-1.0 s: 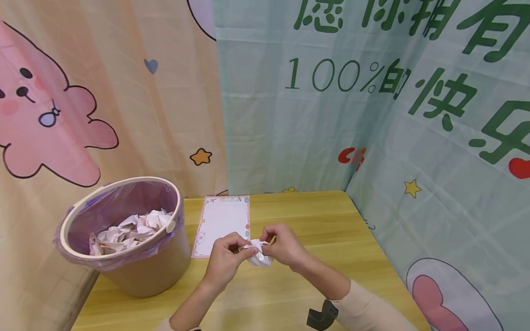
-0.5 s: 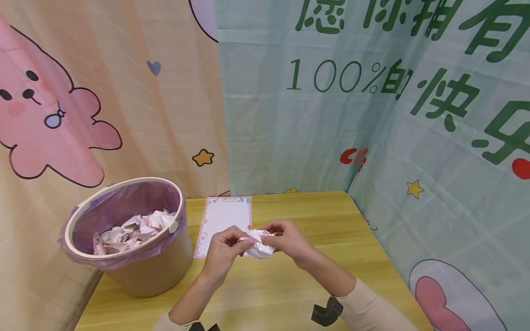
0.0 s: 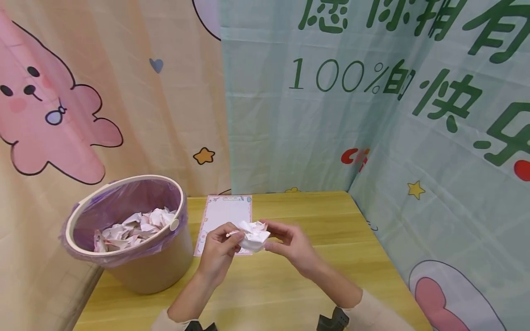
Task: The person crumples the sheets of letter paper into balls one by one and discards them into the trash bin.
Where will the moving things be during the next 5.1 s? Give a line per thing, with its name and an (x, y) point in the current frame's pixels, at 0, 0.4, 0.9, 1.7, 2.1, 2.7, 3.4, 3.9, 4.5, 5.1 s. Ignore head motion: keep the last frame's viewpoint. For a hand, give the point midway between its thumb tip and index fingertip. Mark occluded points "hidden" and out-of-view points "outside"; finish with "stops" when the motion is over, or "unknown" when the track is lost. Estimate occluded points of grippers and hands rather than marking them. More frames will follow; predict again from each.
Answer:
crumpled white paper ball: (253, 236) (256, 241) (254, 244) (258, 249) (259, 250) (259, 253) (249, 221) (245, 207) (224, 197) (199, 178)
left hand: (239, 237) (242, 242) (243, 247) (247, 250) (251, 248) (249, 252) (226, 219) (198, 221) (132, 218) (60, 229)
right hand: (258, 234) (257, 239) (252, 240) (256, 243) (256, 245) (255, 246) (251, 215) (247, 202) (227, 192) (202, 172)

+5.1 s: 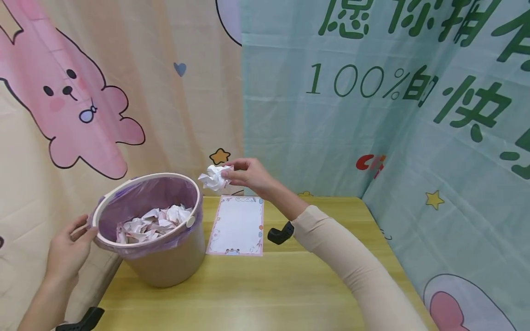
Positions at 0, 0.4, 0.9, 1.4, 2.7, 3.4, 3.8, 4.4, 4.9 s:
crumpled white paper ball: (215, 178) (184, 176) (157, 181) hidden hidden hidden hidden hidden hidden
left hand: (88, 220) (90, 224) (88, 224) (89, 224) (121, 177) (208, 182) (232, 202) (229, 227) (223, 243)
right hand: (218, 172) (185, 170) (154, 175) (155, 172) (215, 170) (253, 178) (263, 187) (264, 206) (263, 220)

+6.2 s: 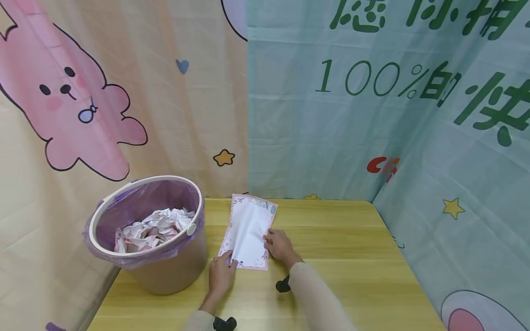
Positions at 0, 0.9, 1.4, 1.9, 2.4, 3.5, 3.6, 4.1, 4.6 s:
pink-bordered letter paper sheet: (248, 232) (253, 222) (263, 216) (267, 212) (270, 213) (277, 228) (277, 229) (276, 235) (271, 242)
left hand: (232, 258) (233, 251) (232, 242) (234, 241) (238, 246) (237, 253) (236, 252) (235, 246) (232, 237)
right hand: (262, 241) (271, 230) (284, 223) (290, 215) (296, 217) (302, 214) (304, 218) (304, 221) (291, 224)

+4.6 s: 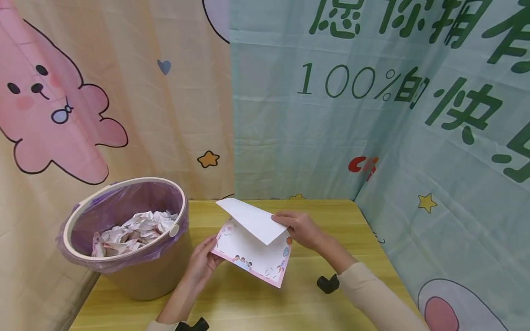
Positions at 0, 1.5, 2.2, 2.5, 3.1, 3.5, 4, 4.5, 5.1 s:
pink-bordered letter paper sheet: (255, 239) (246, 246) (244, 242) (244, 243) (252, 254) (253, 256) (249, 257) (247, 250) (246, 253)
left hand: (217, 238) (225, 231) (222, 231) (222, 231) (234, 235) (231, 234) (234, 239) (236, 245) (240, 251)
right hand: (276, 223) (262, 248) (266, 250) (277, 241) (263, 253) (262, 254) (261, 257) (261, 255) (259, 242)

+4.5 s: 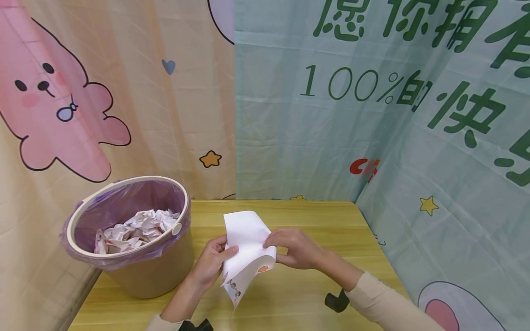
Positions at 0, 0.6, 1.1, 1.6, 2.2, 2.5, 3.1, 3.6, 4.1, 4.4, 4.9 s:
pink-bordered letter paper sheet: (248, 250) (247, 253) (245, 259) (251, 242) (254, 234) stops
left hand: (238, 244) (242, 250) (242, 256) (234, 245) (240, 246) (240, 243) (238, 237) (236, 238) (236, 237) (240, 237) (242, 239)
right hand: (263, 255) (260, 242) (259, 239) (264, 233) (267, 229) (264, 233) (261, 237) (263, 236) (264, 238) (262, 242) (261, 243)

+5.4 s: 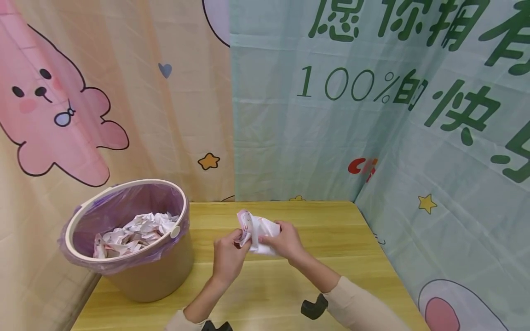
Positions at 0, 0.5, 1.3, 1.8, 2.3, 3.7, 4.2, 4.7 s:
pink-bordered letter paper sheet: (258, 234) (259, 237) (264, 239) (258, 242) (259, 240) (251, 243) (249, 246) (248, 255)
left hand: (249, 240) (249, 241) (257, 251) (246, 246) (249, 249) (247, 249) (245, 249) (245, 260)
right hand: (261, 236) (258, 238) (262, 238) (262, 239) (262, 243) (258, 242) (253, 247) (250, 261)

